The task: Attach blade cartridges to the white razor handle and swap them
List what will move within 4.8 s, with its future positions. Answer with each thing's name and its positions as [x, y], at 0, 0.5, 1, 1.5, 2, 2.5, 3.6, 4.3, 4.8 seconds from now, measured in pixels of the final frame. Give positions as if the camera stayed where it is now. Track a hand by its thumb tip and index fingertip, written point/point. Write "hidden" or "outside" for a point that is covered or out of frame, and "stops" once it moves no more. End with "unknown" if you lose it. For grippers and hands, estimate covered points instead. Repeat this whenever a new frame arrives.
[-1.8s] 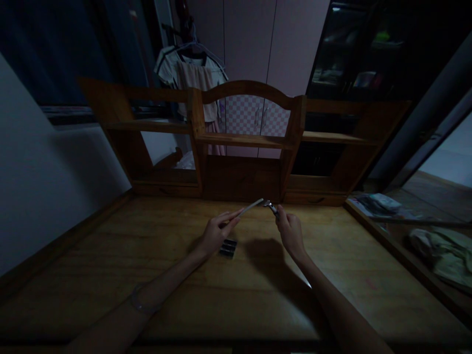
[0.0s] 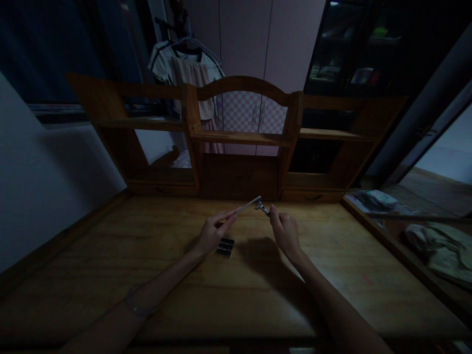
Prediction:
white razor handle: [267, 211] [267, 212] [267, 212] [268, 212] [270, 210] [269, 211] [272, 209] [274, 209] [278, 209]
right hand: [272, 208]/[273, 229] [272, 208]/[274, 229] [272, 207]/[273, 229] [272, 208]/[274, 229] [275, 206]/[274, 228] [274, 207]/[273, 227] [277, 206]/[276, 227] [278, 206]/[278, 226] [281, 203]/[279, 222]

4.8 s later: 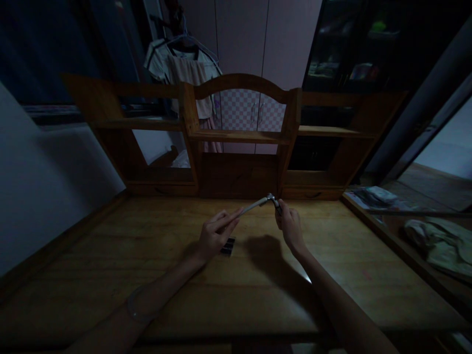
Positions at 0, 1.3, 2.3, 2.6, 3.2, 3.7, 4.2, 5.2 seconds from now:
white razor handle: [277, 207] [275, 210] [269, 215] [270, 215] [268, 215] [270, 215] [268, 216] [274, 208]
white toothbrush: [245, 210] [243, 208] [241, 207] [239, 206] [242, 208] [236, 205] [243, 209] [241, 205]
right hand: [280, 201]/[279, 220] [275, 202]/[278, 217] [265, 212]/[277, 228] [265, 214]/[277, 228] [263, 213]/[275, 228] [265, 212]/[277, 228] [263, 213]/[275, 229] [270, 204]/[267, 210]

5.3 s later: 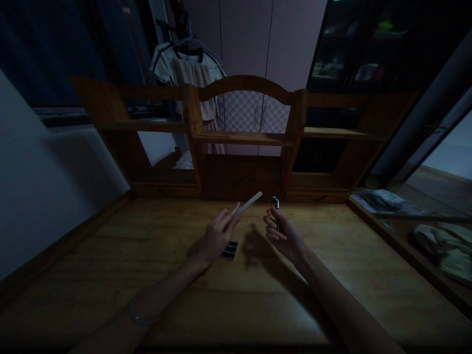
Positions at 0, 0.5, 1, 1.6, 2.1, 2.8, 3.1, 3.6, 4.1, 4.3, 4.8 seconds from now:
white razor handle: [278, 213] [279, 223] [273, 228] [281, 224] [275, 227] [279, 224] [279, 223] [282, 222] [283, 222] [282, 223] [277, 227]
white toothbrush: [243, 207] [247, 215] stops
right hand: [272, 210]/[270, 213] [271, 217]/[282, 230] [266, 222]/[275, 233] [273, 216]/[282, 228] [268, 221]/[275, 231] [272, 218]/[279, 230] [273, 217]/[279, 229] [276, 215]/[282, 227] [277, 214]/[283, 226] [275, 215]/[281, 227] [269, 218]/[275, 230]

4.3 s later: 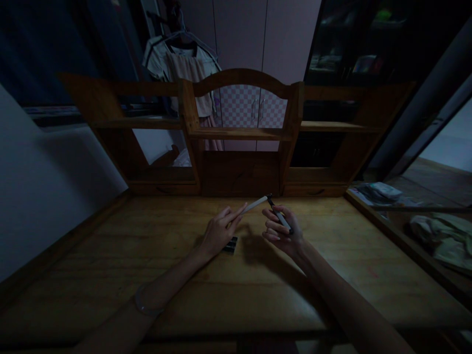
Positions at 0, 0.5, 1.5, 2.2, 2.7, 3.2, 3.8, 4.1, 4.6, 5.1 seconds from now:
white razor handle: [280, 216] [275, 220] [280, 218] [277, 219] [282, 216] [280, 217] [279, 217] [280, 217] [289, 212] [292, 212]
white toothbrush: [246, 208] [245, 209] [246, 210] [245, 210] [247, 209] [245, 210] [246, 209] [246, 209] [241, 199] [209, 235]
left hand: [240, 218]/[244, 203] [240, 218]/[244, 203] [240, 218]/[245, 204] [241, 219]/[246, 205] [241, 218]/[245, 204] [241, 218]/[245, 204] [241, 218]/[245, 203] [240, 219]/[245, 203] [234, 211]/[239, 198] [208, 240]/[214, 227]
right hand: [274, 209]/[280, 220] [267, 212]/[274, 223] [272, 210]/[279, 221] [270, 212]/[278, 222] [273, 209]/[279, 220] [272, 209]/[279, 219] [271, 208]/[276, 219] [272, 208]/[277, 219] [282, 203]/[290, 216] [288, 205]/[294, 216]

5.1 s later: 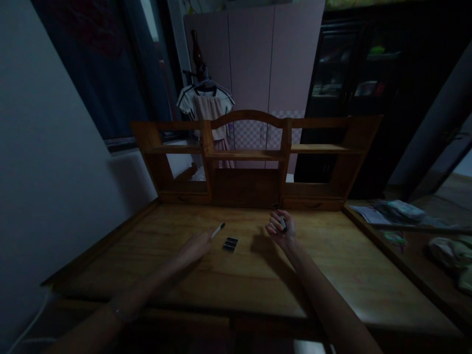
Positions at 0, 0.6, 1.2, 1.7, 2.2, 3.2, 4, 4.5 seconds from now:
white razor handle: [281, 218] [276, 222] [271, 224] [276, 222] [276, 220] [255, 220] [246, 231] [245, 232]
white toothbrush: [215, 233] [200, 257] stops
black blade cartridge: [232, 240] [232, 240] [234, 238] [233, 239] [233, 239] [237, 221] [241, 229] [240, 228]
left hand: [214, 238]/[220, 229] [221, 228]/[222, 230] [234, 237]/[235, 238] [233, 239]/[234, 237] [233, 236]/[234, 237] [238, 223]/[237, 224] [239, 231]/[242, 232] [238, 231]/[240, 230]
right hand: [278, 212]/[283, 222] [272, 217]/[276, 225] [267, 219]/[272, 227] [272, 216]/[277, 225] [271, 215]/[277, 224] [250, 223]/[252, 227] [248, 231]/[255, 244] [247, 232]/[254, 245]

